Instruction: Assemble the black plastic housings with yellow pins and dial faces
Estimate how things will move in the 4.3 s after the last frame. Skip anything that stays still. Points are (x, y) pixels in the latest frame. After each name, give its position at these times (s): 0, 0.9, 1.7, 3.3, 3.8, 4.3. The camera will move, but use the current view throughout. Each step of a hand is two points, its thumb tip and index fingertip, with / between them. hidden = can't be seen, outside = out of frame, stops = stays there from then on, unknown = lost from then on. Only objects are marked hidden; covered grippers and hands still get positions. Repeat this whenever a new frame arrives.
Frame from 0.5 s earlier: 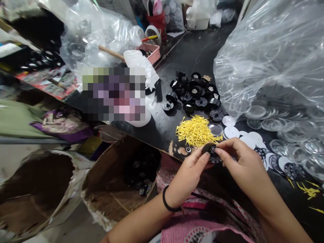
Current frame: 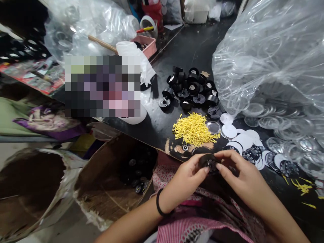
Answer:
round black plastic housing: (209, 163) (198, 147) (205, 153) (218, 159) (215, 159) (205, 168)
black printed dial face: (211, 166) (198, 146) hidden hidden (215, 160) hidden
small yellow pin: hidden hidden (205, 158) (222, 162) hidden hidden
clear round plastic cover: hidden hidden hidden (284, 163) (215, 158) hidden
left hand: (210, 165)/(212, 155) (195, 144)/(200, 138) (207, 158)/(207, 145) (222, 160)/(224, 150) (220, 158)/(225, 147) (216, 169)/(215, 149)

